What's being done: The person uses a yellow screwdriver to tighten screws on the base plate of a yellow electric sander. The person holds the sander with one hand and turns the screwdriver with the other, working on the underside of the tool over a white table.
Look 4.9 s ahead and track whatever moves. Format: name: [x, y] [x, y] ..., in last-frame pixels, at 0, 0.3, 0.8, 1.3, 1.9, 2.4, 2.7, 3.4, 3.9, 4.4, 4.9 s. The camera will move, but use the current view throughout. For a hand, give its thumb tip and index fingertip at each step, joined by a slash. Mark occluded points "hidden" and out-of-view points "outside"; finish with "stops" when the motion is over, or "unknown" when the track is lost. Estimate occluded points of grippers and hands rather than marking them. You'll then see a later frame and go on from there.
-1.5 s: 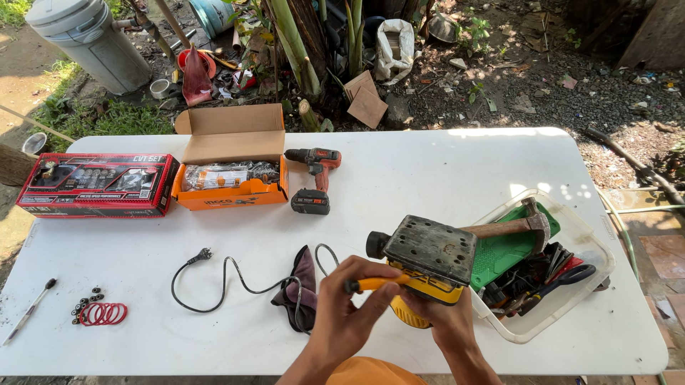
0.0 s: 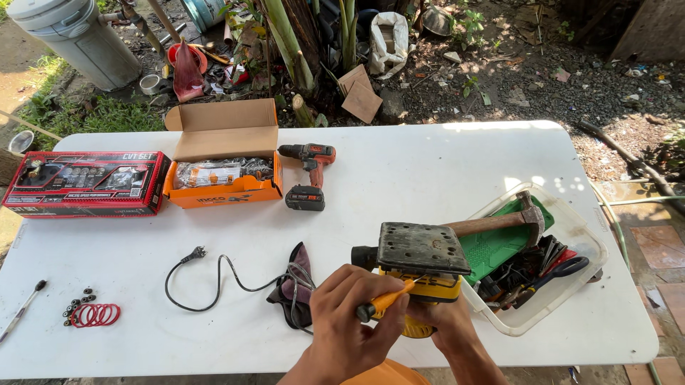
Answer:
yellow-handled screwdriver: [390, 298] [394, 302] [387, 299] [392, 307] [400, 316] [397, 313] [380, 296] [399, 306] [402, 308] [382, 304] [367, 293]
left hand: [401, 295]/[396, 284] [404, 299]/[402, 287] [397, 298]/[395, 284] [402, 301]/[397, 288] [410, 307]/[404, 293] [406, 307]/[400, 293] [396, 292]/[388, 282] [410, 304]/[403, 288] [412, 303]/[407, 287] [396, 302]/[390, 286] [379, 292]/[371, 282]
right hand: [405, 308]/[409, 272] [410, 307]/[411, 272] [413, 301]/[412, 265] [416, 299]/[414, 267] [411, 301]/[410, 266] [410, 300]/[413, 267] [408, 292]/[412, 263] [412, 298]/[412, 264] [416, 298]/[415, 264] [411, 295]/[414, 266] [406, 298]/[412, 266]

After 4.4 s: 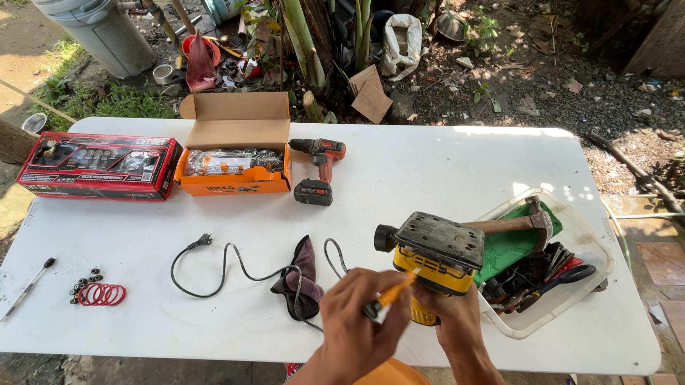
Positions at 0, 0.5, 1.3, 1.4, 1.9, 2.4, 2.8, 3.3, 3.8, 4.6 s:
yellow electric sander: [435, 259] [435, 260] [436, 259] [439, 257] [439, 261] [435, 265] [437, 263] [444, 264] [445, 265] [453, 272]
yellow-handled screwdriver: [392, 293] [377, 282] [402, 304] [407, 310] [413, 315] [371, 274] [379, 280] [394, 332] [370, 292] [373, 287]
left hand: [405, 292]/[401, 276] [388, 282]/[381, 272] [413, 297]/[404, 282] [418, 301]/[410, 285] [425, 311]/[414, 297] [387, 273]/[386, 272] [392, 285]/[391, 276] [405, 321]/[395, 313] [381, 291]/[380, 284] [381, 289]/[385, 284]

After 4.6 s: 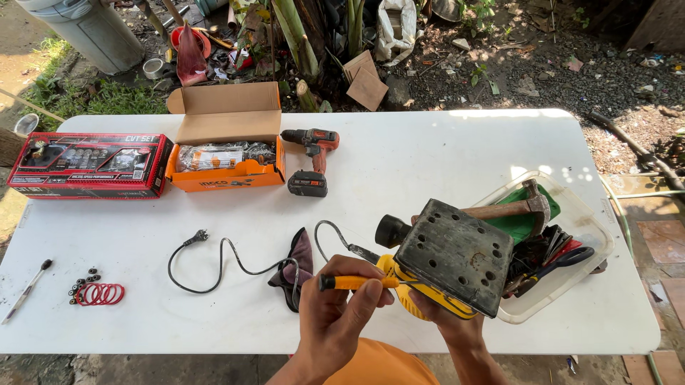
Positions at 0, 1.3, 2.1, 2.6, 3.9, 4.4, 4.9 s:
yellow electric sander: [447, 261] [437, 251] [437, 252] [425, 261] [436, 259] [433, 264] [448, 266]
yellow-handled screwdriver: [364, 282] [405, 319] [398, 305] [367, 253] [394, 327] [409, 327] [391, 347]
left hand: [373, 283]/[377, 278] [416, 308]/[408, 294] [410, 297]/[398, 287] [378, 255]/[380, 245] [409, 318]/[399, 305] [418, 316]/[411, 304] [411, 333]/[399, 325]
right hand: [411, 291]/[426, 251] [414, 281]/[422, 260] [409, 285]/[433, 250] [439, 286]/[414, 258] [401, 292]/[407, 279] [406, 292]/[417, 277] [408, 292]/[426, 274]

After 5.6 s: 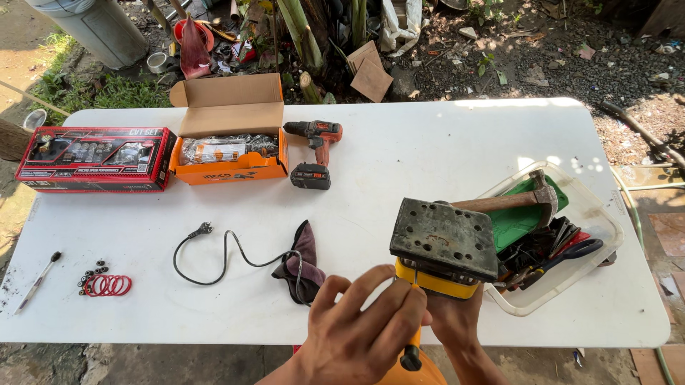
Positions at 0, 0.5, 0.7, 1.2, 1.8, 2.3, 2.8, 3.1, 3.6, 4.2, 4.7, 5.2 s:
yellow electric sander: [442, 252] [430, 248] [437, 248] [432, 259] [436, 263] [446, 259] [436, 254] [436, 255] [429, 249] [426, 250] [411, 246] [411, 246]
yellow-handled screwdriver: [413, 326] [401, 306] [404, 326] [344, 320] [351, 322] [401, 349] [372, 311] [372, 308] [382, 317] [337, 322] [404, 333] [388, 332]
left hand: [427, 314]/[413, 296] [407, 295]/[402, 285] [418, 305]/[406, 296] [360, 307]/[350, 299] [371, 310]/[363, 304] [428, 329]/[397, 313] [395, 291]/[381, 284] [398, 293]/[382, 286] [400, 298]/[387, 291] [364, 306]/[348, 294] [422, 321]/[411, 312] [408, 313]/[395, 306]
right hand: [414, 282]/[426, 261] [407, 283]/[417, 260] [410, 287]/[416, 264] [406, 290]/[417, 249] [414, 307]/[423, 241] [413, 295]/[421, 276] [402, 286]/[411, 264] [401, 287]/[412, 261] [396, 280]/[410, 254] [392, 283]/[413, 249] [389, 277]/[466, 217] [387, 278]/[461, 215]

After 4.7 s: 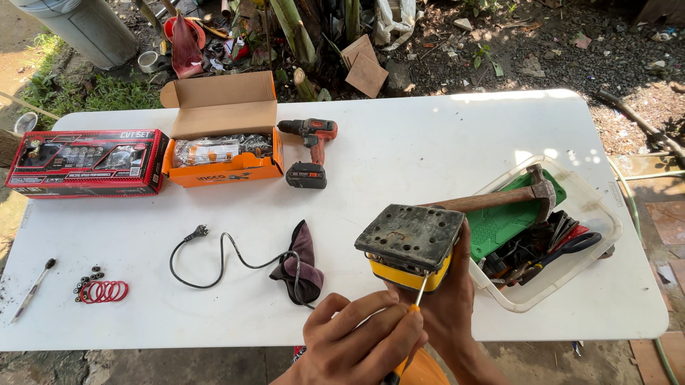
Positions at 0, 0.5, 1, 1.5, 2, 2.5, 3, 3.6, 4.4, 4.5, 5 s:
yellow electric sander: [411, 248] [412, 248] [430, 257] [432, 259] [430, 261] [438, 260] [432, 251] [445, 253] [436, 253] [440, 254] [432, 252]
yellow-handled screwdriver: [406, 342] [389, 342] [376, 342] [391, 342] [341, 305] [334, 287] [380, 321] [347, 335] [398, 327] [381, 317] [385, 314]
left hand: [424, 328]/[412, 320] [409, 321]/[395, 315] [392, 333]/[380, 326] [416, 321]/[395, 311] [359, 291]/[355, 285] [353, 285]/[354, 273] [388, 306]/[395, 299] [359, 309]/[362, 299] [418, 318]/[403, 303] [404, 303]/[396, 292] [403, 295]/[398, 278]
right hand: [390, 280]/[467, 218] [388, 282]/[462, 216] [422, 295]/[420, 248] [418, 302]/[417, 253] [412, 293]/[417, 246] [403, 296]/[423, 234] [401, 281]/[418, 254] [408, 284]/[417, 261] [411, 291]/[416, 266] [406, 296]/[417, 264] [406, 288]/[416, 257]

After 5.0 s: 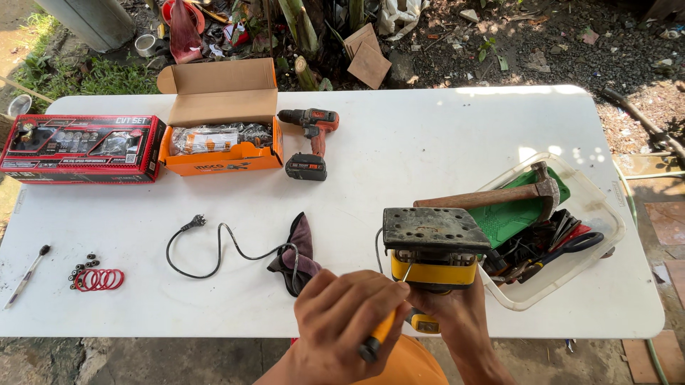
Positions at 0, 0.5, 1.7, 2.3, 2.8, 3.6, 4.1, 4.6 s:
yellow electric sander: [435, 253] [430, 253] [433, 256] [436, 254] [437, 255] [446, 262] [440, 262] [429, 272]
yellow-handled screwdriver: [386, 320] [375, 320] [374, 323] [398, 345] [405, 350] [393, 360] [402, 361] [392, 363]
left hand: [405, 300]/[401, 282] [396, 299]/[392, 289] [392, 306]/[391, 296] [415, 314]/[410, 306] [429, 327]/[414, 312] [421, 340]/[406, 326] [431, 339]/[413, 319] [430, 351]/[402, 328]
right hand: [407, 290]/[418, 257] [401, 287]/[419, 255] [398, 295]/[411, 264] [404, 295]/[416, 269] [413, 301]/[424, 268] [410, 306]/[427, 266] [412, 304]/[428, 270] [402, 322]/[418, 272]

